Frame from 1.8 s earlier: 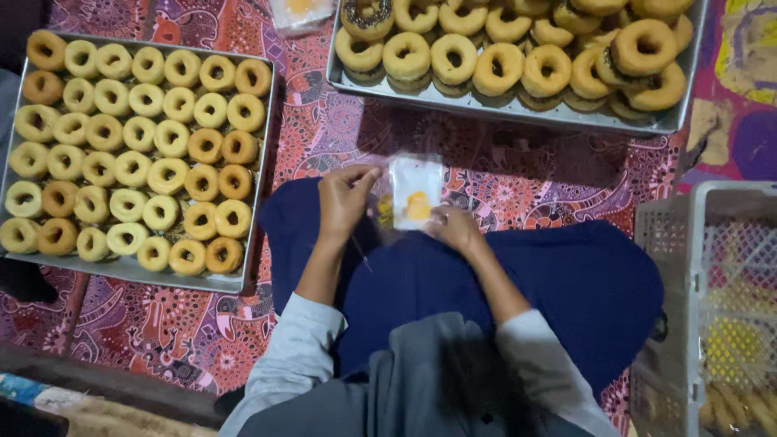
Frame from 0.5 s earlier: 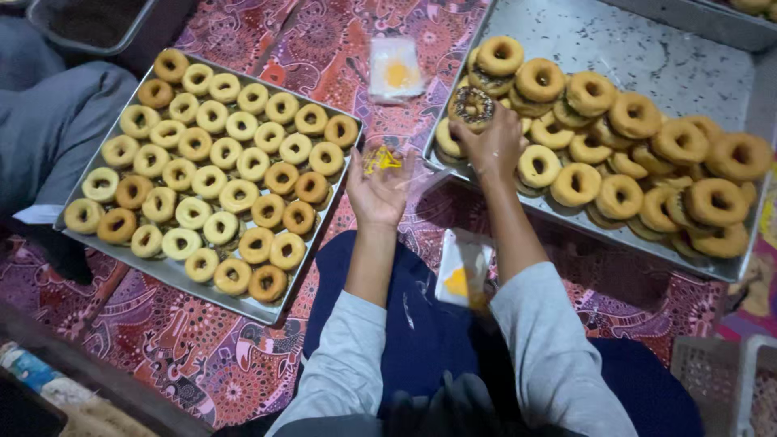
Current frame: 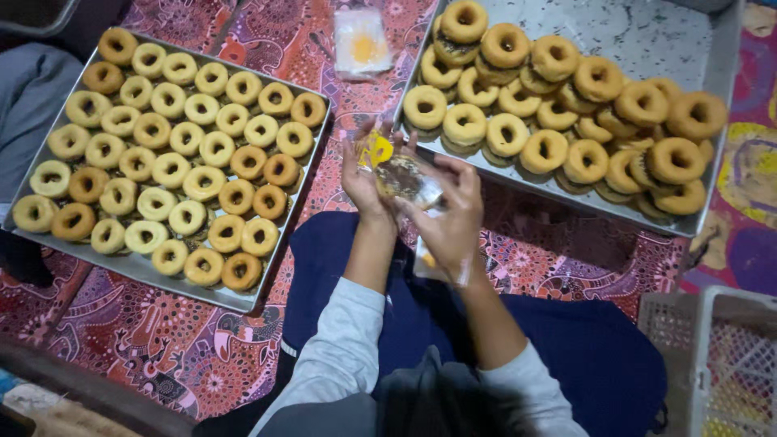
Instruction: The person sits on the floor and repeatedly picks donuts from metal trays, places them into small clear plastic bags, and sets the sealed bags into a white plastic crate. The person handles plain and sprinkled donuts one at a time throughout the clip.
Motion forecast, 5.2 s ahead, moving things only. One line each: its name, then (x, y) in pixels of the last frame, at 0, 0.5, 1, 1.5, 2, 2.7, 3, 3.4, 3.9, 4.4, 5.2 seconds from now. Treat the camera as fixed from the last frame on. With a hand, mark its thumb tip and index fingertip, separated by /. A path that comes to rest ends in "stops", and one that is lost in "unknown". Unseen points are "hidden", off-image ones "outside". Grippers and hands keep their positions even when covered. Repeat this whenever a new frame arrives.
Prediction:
chocolate sprinkled donut: (399, 177) (395, 214) (363, 306) (371, 277) (366, 282) (495, 242) (515, 264) stops
chocolate sprinkled donut: (586, 161) (586, 161) (586, 161) (586, 161) (586, 161) (586, 161) (586, 161) (586, 161) (586, 161) (609, 170) (489, 208)
clear plastic bag with yellow logo: (391, 168) (393, 206) (365, 295) (371, 269) (365, 279) (493, 242) (515, 264) stops
clear plastic bag with yellow logo: hidden hidden hidden hidden hidden hidden (452, 240) (467, 234) (494, 218) (460, 190) (480, 193)
left hand: (341, 144)/(365, 123) (415, 264)/(411, 238) (348, 270)/(354, 264) (361, 281)/(361, 265) (340, 272)/(347, 278) (453, 248)/(439, 236) (445, 254)/(445, 252) (452, 218)/(446, 195) (471, 202)/(461, 188) (419, 166)/(450, 170) (497, 240)/(468, 200)
right hand: (402, 203)/(425, 164) (414, 238)/(414, 193) (363, 291)/(366, 284) (396, 303)/(392, 263) (388, 265)/(384, 262) (514, 236)/(515, 235) (492, 232)/(507, 218) (483, 232)/(492, 211) (487, 248)/(481, 234) (583, 182)/(635, 144) (494, 235)/(510, 204)

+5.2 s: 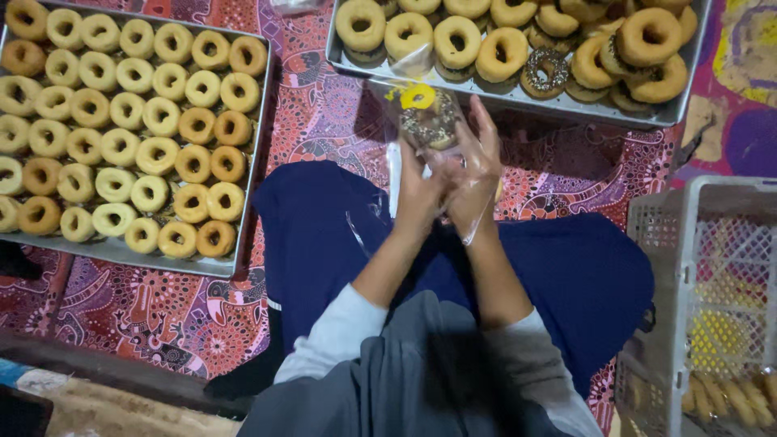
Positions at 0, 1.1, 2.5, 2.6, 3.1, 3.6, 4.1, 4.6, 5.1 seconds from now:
chocolate sprinkled donut: (430, 121) (337, 264) (372, 214) (422, 197) (488, 189) stops
chocolate sprinkled donut: (501, 55) (501, 55) (501, 55) (501, 55) (501, 55) (501, 55) (501, 55) (493, 79) (418, 151)
clear plastic bag with yellow logo: (421, 107) (340, 258) (372, 214) (423, 198) (455, 194) (487, 190) stops
clear plastic bag with yellow logo: hidden hidden hidden hidden (416, 174) (430, 159) (409, 125) (379, 108) (400, 132)
left hand: (445, 157)/(414, 119) (323, 231)/(330, 225) (355, 229)/(353, 233) (404, 202)/(396, 202) (414, 166)/(417, 163) (416, 140)/(418, 123) (380, 104)/(371, 101) (335, 99)/(369, 94) (350, 109)/(370, 77)
right hand: (444, 152)/(454, 114) (332, 244)/(319, 227) (392, 207)/(402, 196) (431, 181)/(439, 171) (454, 153)/(480, 140) (438, 158)/(433, 146) (465, 105)/(471, 97) (487, 113)/(528, 57) (424, 182)/(435, 140)

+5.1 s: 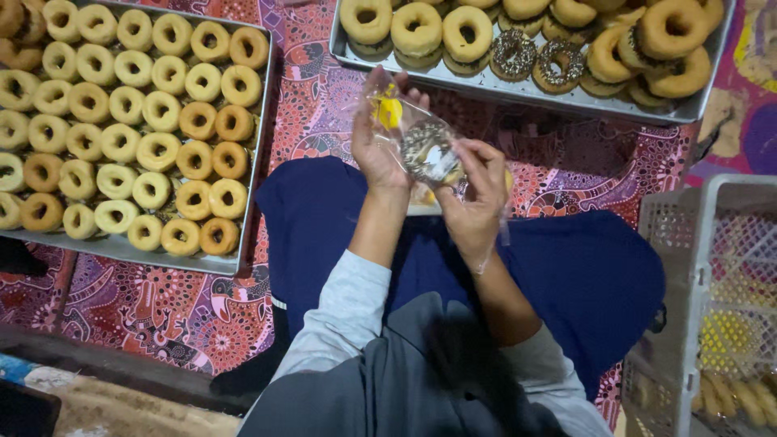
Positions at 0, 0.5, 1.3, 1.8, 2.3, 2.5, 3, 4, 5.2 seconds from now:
chocolate sprinkled donut: (429, 151) (417, 149) (337, 265) (344, 254) (332, 228) (335, 241) (493, 183) (726, 342) hidden
clear plastic bag with yellow logo: (409, 131) (408, 140) (335, 261) (343, 252) (331, 226) (333, 240) (493, 183) (728, 341) hidden
clear plastic bag with yellow logo: hidden hidden hidden hidden hidden hidden hidden (424, 159) (512, 149)
left hand: (357, 106)/(378, 72) (451, 236)/(430, 170) (316, 231)/(325, 222) (339, 263)/(324, 241) (299, 239)/(307, 242) (308, 240)/(313, 254) (483, 167)/(471, 157) (415, 146)/(417, 144) (527, 170)/(533, 164)
right hand: (434, 183)/(447, 140) (435, 179)/(442, 139) (333, 251)/(311, 230) (362, 264)/(353, 226) (365, 219)/(364, 222) (359, 225)/(367, 234) (507, 172)/(514, 167) (725, 336)/(756, 334) (549, 157)/(554, 118)

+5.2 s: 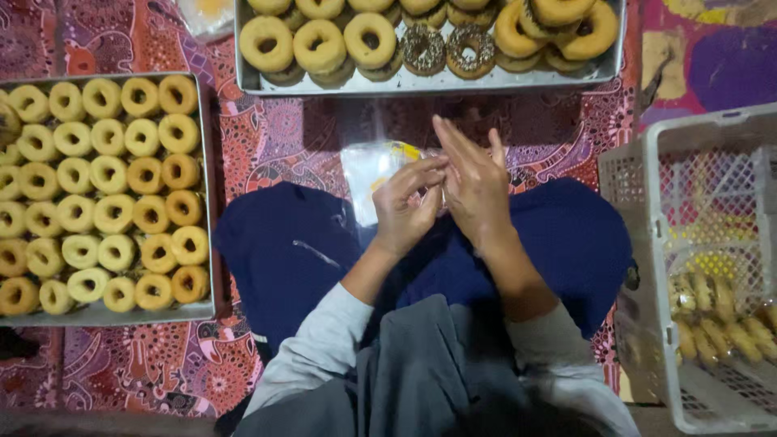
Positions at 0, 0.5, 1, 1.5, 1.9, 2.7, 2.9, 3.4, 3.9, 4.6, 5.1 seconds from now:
chocolate sprinkled donut: (561, 7) (561, 7) (561, 7) (561, 7) (561, 7) (429, 163) (372, 162) (334, 166) hidden hidden hidden
clear plastic bag with yellow logo: (410, 160) (435, 124) (461, 164) (458, 165) (436, 114) (363, 114) (368, 144) (341, 143) (314, 246) (292, 253) (288, 253)
left hand: (431, 176)/(433, 170) (456, 167)/(458, 156) (446, 145)/(436, 147) (438, 149)/(435, 146) (431, 156)/(409, 120) (316, 106)/(342, 88) (306, 122)/(340, 84) (374, 209)/(351, 193) (287, 261)/(288, 253) (278, 263)/(280, 253) (289, 262)/(287, 252)
right hand: (446, 161)/(439, 124) (464, 162)/(458, 138) (491, 144)/(494, 116) (511, 144)/(516, 125) (447, 168)/(442, 134) (437, 183)/(447, 135) (385, 179)/(400, 135) (361, 187)/(370, 141) (320, 250)/(318, 237) (290, 228)/(267, 208) (296, 248)/(278, 234)

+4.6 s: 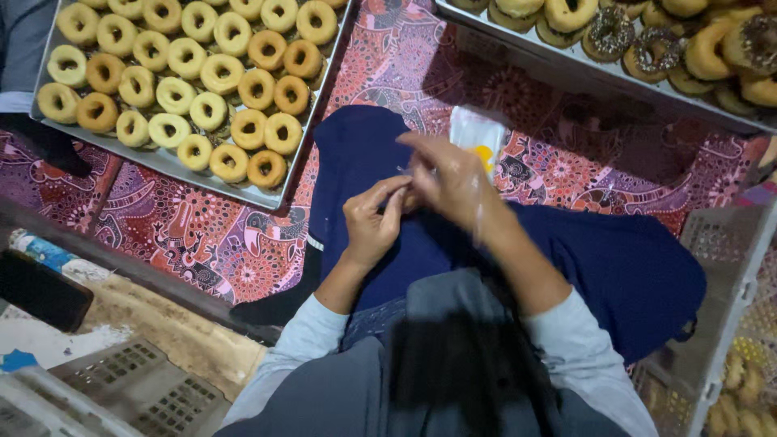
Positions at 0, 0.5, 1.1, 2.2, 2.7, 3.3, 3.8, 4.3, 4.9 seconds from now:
chocolate sprinkled donut: hidden hidden (395, 218) (536, 162) (538, 170) (540, 179) stops
chocolate sprinkled donut: (755, 42) (755, 42) (755, 42) (755, 42) (755, 42) (755, 42) (621, 117) (566, 84) (408, 198)
clear plastic bag with yellow logo: (409, 185) (408, 182) (393, 207) (535, 163) (537, 171) (539, 181) stops
clear plastic bag with yellow logo: hidden hidden hidden (469, 155) (499, 129) (545, 114) (520, 69) (546, 78) (406, 192)
left hand: (399, 188)/(405, 179) (407, 191)/(409, 181) (345, 178)/(360, 174) (464, 151)/(471, 136) (484, 106)/(484, 83) (527, 75)/(521, 68) (472, 54)/(500, 52) (567, 160)/(531, 84) (380, 173)/(383, 170)
right hand: (426, 159)/(417, 130) (422, 181)/(417, 159) (404, 200)/(395, 187) (529, 154)/(551, 144) (536, 133)/(548, 113) (660, 103)/(655, 92) (590, 142)/(629, 99) (531, 110)/(574, 73) (422, 176)/(419, 174)

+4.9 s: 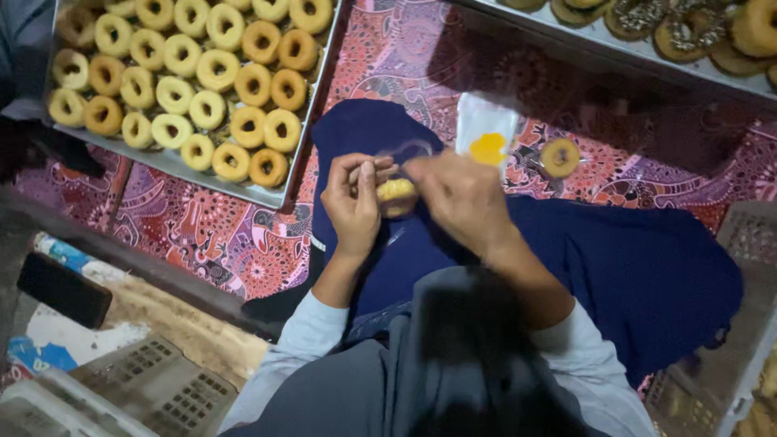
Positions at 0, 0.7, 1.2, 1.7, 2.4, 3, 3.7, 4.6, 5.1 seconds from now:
chocolate sprinkled donut: (395, 194) (377, 186) (402, 180) (406, 164) (394, 190) (564, 149) (568, 158) stops
chocolate sprinkled donut: hidden hidden hidden hidden hidden hidden hidden outside (458, 79)
clear plastic bag with yellow logo: (396, 186) (375, 174) (401, 174) (405, 158) (396, 185) (561, 149) (566, 161) stops
clear plastic bag with yellow logo: hidden hidden hidden hidden hidden (485, 136) (502, 122) (447, 58) (446, 54)
left hand: (370, 164)/(373, 160) (357, 171)/(365, 159) (363, 166)/(372, 170) (374, 140)/(376, 132) (371, 190)/(367, 202) (495, 121)/(502, 96) (482, 95)/(482, 66) (389, 15)/(425, 15) (390, 33)/outside
right hand: (411, 169)/(408, 166) (423, 193)/(421, 158) (425, 157)/(411, 158) (418, 145)/(419, 158) (420, 187)/(422, 196) (577, 143)/(578, 137) (515, 123)/(526, 102) outside (461, 106)/(487, 51)

